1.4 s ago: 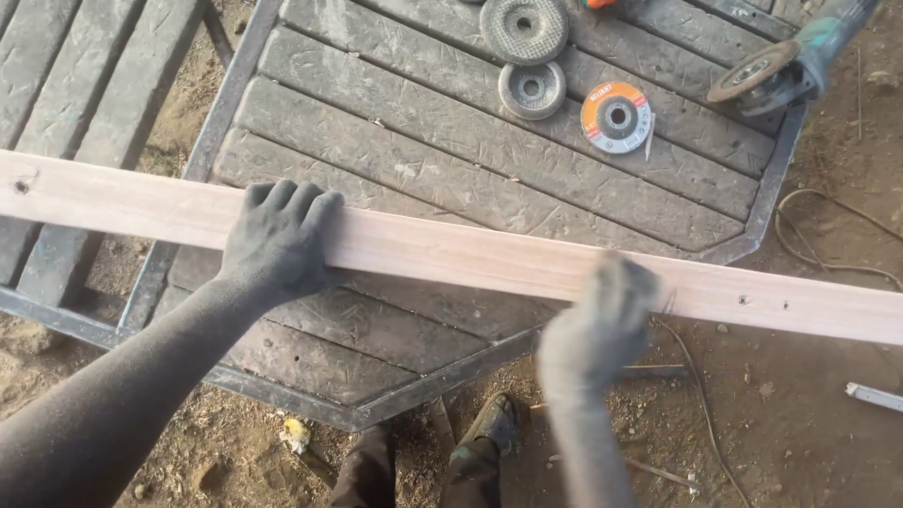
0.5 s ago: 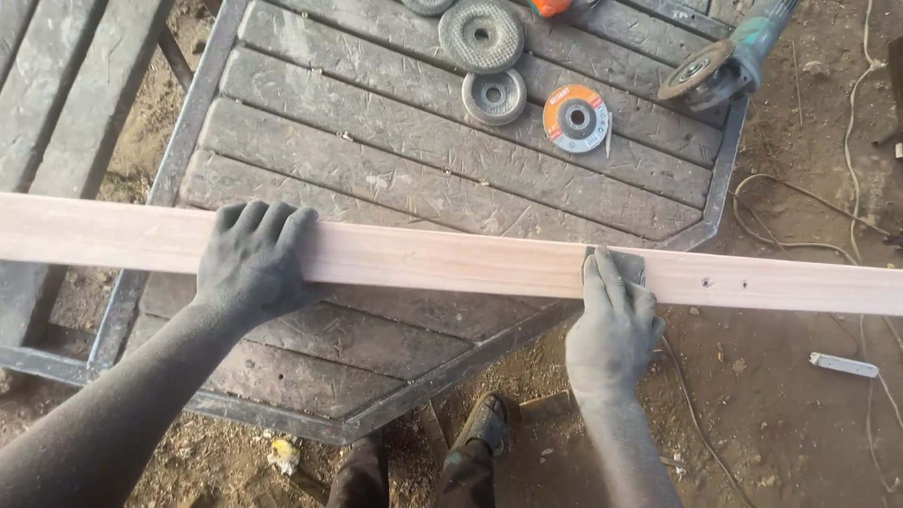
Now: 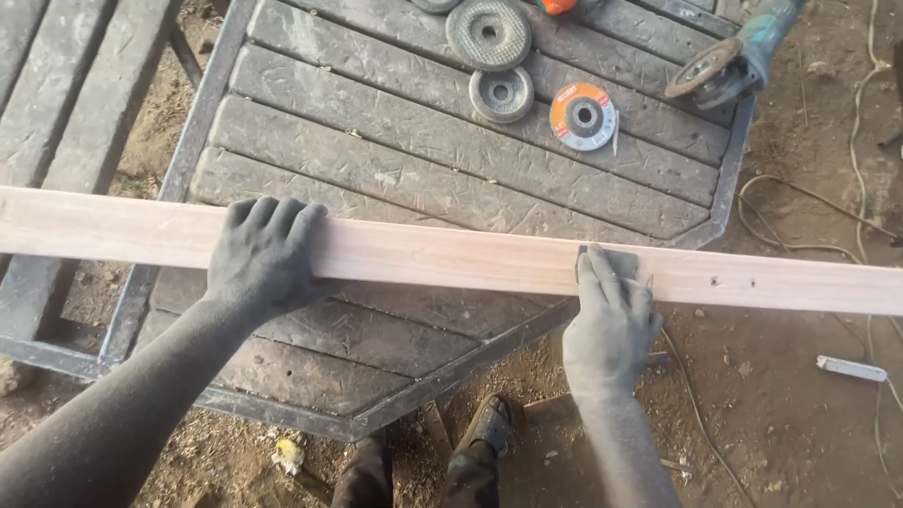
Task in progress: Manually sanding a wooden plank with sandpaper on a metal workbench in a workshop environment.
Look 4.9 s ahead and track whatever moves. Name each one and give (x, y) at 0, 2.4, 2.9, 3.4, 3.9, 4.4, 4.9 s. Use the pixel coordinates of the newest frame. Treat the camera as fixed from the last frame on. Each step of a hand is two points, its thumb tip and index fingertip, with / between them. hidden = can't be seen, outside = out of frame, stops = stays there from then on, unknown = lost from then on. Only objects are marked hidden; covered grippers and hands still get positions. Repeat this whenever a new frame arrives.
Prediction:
long pale wooden plank: (416, 257) (527, 230) (522, 236) (527, 238) (501, 242) (498, 235) (467, 238)
small piece of sandpaper: (611, 265) (779, 238) (626, 235) (612, 254) (609, 249) (575, 246) (527, 244)
left hand: (339, 292)/(322, 208) (482, 266)/(457, 194) (220, 147)/(207, 179) (207, 163)/(198, 194) (90, 151)/(104, 174) (110, 152)/(123, 176) (120, 157)/(128, 186)
right hand: (598, 307)/(585, 265) (752, 265)/(773, 215) (597, 252)/(609, 213) (593, 257)/(610, 234) (593, 266)/(605, 228) (547, 275)/(564, 231) (508, 281)/(494, 240)

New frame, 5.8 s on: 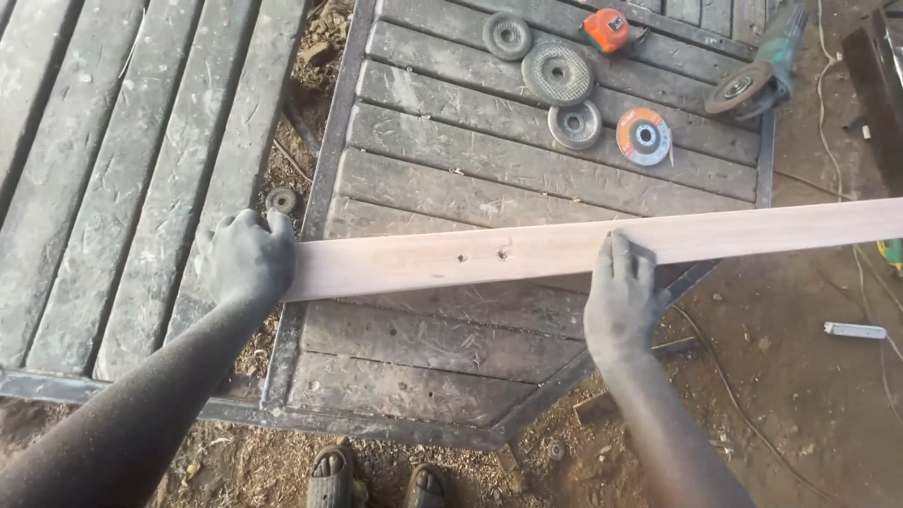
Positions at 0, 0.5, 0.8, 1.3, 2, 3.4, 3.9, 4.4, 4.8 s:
long pale wooden plank: (586, 247) (585, 247) (590, 248) (587, 246) (553, 256) (444, 300) (454, 300) (438, 301) (444, 301)
small piece of sandpaper: (625, 253) (620, 259) (617, 264) (646, 238) (442, 266) (468, 313) (377, 341) (412, 311) (435, 295)
left hand: (273, 208)/(269, 236) (270, 213)/(264, 238) (267, 212)/(261, 234) (273, 211)/(266, 237) (255, 209)/(259, 226) (265, 368)/(240, 298) (267, 361)/(239, 295) (265, 369)/(235, 297) (265, 371)/(234, 298)
right hand: (609, 277)/(604, 247) (602, 283)/(596, 253) (602, 289)/(598, 261) (634, 250)/(633, 233) (423, 309)/(405, 262) (455, 357)/(447, 303) (369, 378)/(338, 335) (379, 351)/(353, 303) (421, 338)/(409, 283)

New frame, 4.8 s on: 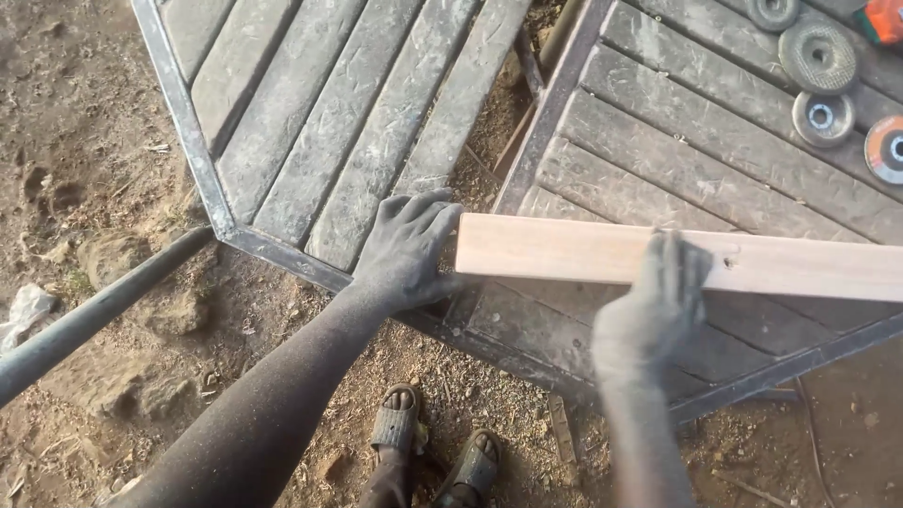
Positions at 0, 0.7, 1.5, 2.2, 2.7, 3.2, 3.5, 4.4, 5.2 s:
long pale wooden plank: (720, 262) (759, 258) (780, 261) (779, 263) (744, 265) (744, 270) (763, 279) (782, 269) (777, 266)
small piece of sandpaper: (680, 257) (710, 239) (723, 264) (703, 266) (705, 264) (707, 262) (711, 261) (700, 256) (668, 253)
left hand: (479, 289)/(465, 209) (474, 283)/(464, 206) (470, 283)/(463, 209) (472, 283)/(467, 212) (475, 291)/(464, 208) (484, 287)/(473, 199) (497, 286)/(478, 204) (497, 279)/(469, 203) (488, 272)/(467, 203)
right hand: (642, 299)/(652, 238) (659, 285)/(641, 230) (703, 308)/(688, 252) (683, 320)/(666, 262) (658, 310)/(678, 253) (662, 300)/(676, 250) (683, 306)/(677, 260) (690, 297)/(663, 259) (656, 289)/(631, 255)

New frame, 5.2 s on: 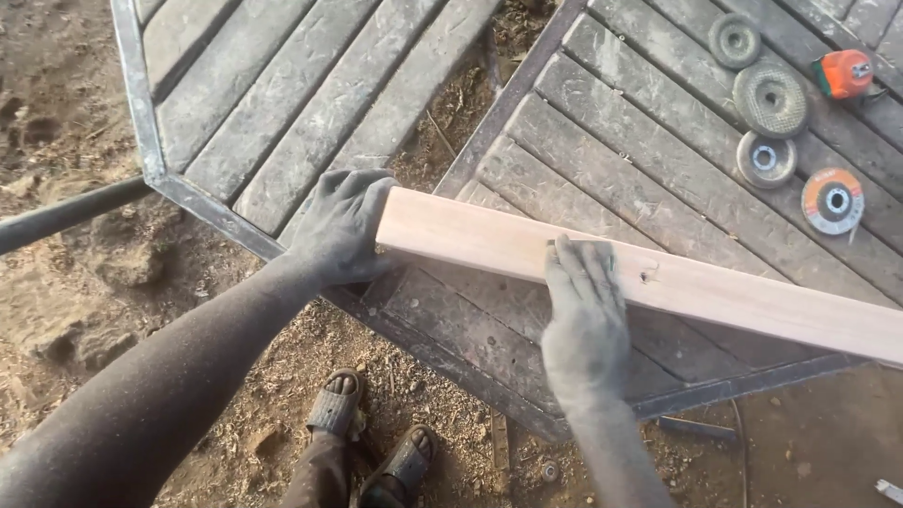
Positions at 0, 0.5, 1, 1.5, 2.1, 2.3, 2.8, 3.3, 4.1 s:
long pale wooden plank: (677, 285) (670, 285) (660, 280) (660, 281) (648, 273) (652, 270) (633, 262) (653, 265) (710, 295)
small piece of sandpaper: (583, 260) (586, 269) (581, 264) (592, 270) (452, 252) (531, 270) (582, 249) (755, 302) (788, 326)
left hand: (410, 255)/(395, 182) (411, 255)/(393, 184) (408, 254)/(392, 181) (411, 273)/(398, 183) (413, 266)/(398, 186) (409, 270)/(395, 184) (402, 260)/(394, 179) (407, 265)/(398, 183) (411, 267)/(401, 191)
right hand: (567, 294)/(549, 257) (564, 299)/(551, 263) (557, 301)/(547, 255) (568, 320)/(566, 251) (422, 272)/(422, 234) (521, 319)/(497, 253) (550, 272)/(558, 231) (651, 290)/(666, 257) (779, 318)/(781, 299)

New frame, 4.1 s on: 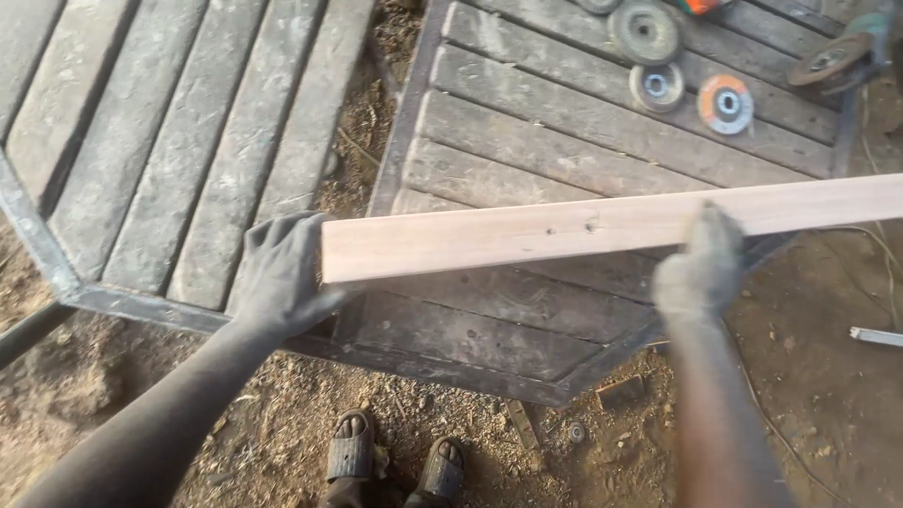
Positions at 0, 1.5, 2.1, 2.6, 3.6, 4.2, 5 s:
long pale wooden plank: (642, 222) (725, 191) (740, 193) (746, 183) (767, 184) (778, 184) (776, 195)
small piece of sandpaper: (717, 226) (744, 225) (750, 219) (725, 223) (840, 186) (827, 203) (847, 218)
left hand: (364, 292)/(329, 222) (597, 258)/(575, 208) (600, 263)/(577, 210) (605, 261)/(579, 206) (617, 254)/(586, 211) stops
right hand: (707, 221)/(704, 204) (736, 229)/(752, 217) (738, 226)/(762, 209) (707, 232)/(719, 215) (857, 166)/(843, 177) (833, 203)/(842, 190) (852, 232)/(868, 203)

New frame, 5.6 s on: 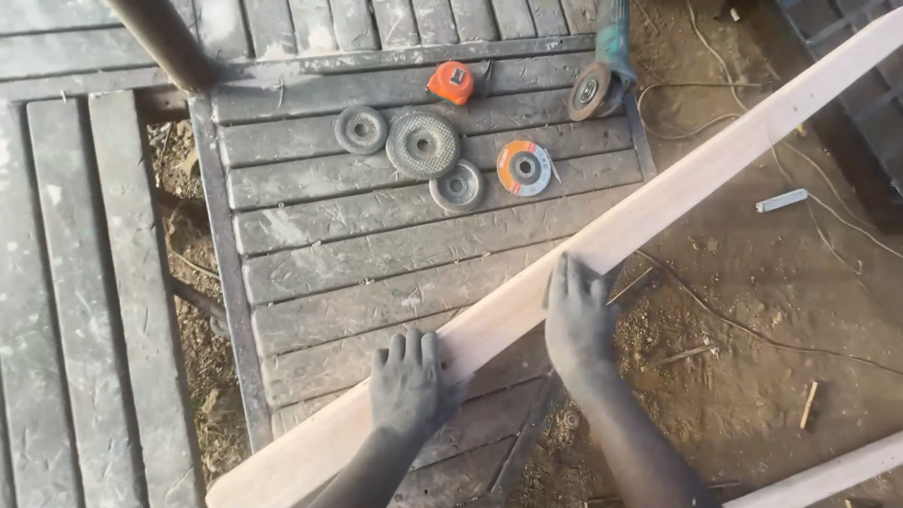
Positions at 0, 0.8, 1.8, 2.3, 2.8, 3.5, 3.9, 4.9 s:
long pale wooden plank: (578, 254) (575, 263) (613, 257) (632, 244) (628, 248) (619, 246) (624, 241) (650, 229)
small piece of sandpaper: (570, 279) (640, 227) (612, 274) (656, 254) (666, 242) (619, 269) (617, 265) (724, 178)
left hand: (470, 379)/(430, 349) (478, 379)/(433, 342) (542, 276)/(516, 289) (549, 269)/(522, 285) (550, 267)/(523, 286) (549, 268)/(524, 286) (547, 265)/(523, 283) (589, 318)/(553, 255)
right hand: (565, 305)/(565, 256) (651, 257)/(638, 207) (595, 289)/(605, 262) (639, 274)/(646, 242) (659, 259)/(661, 228) (603, 279)/(617, 253) (600, 268)/(620, 238) (735, 203)/(724, 164)

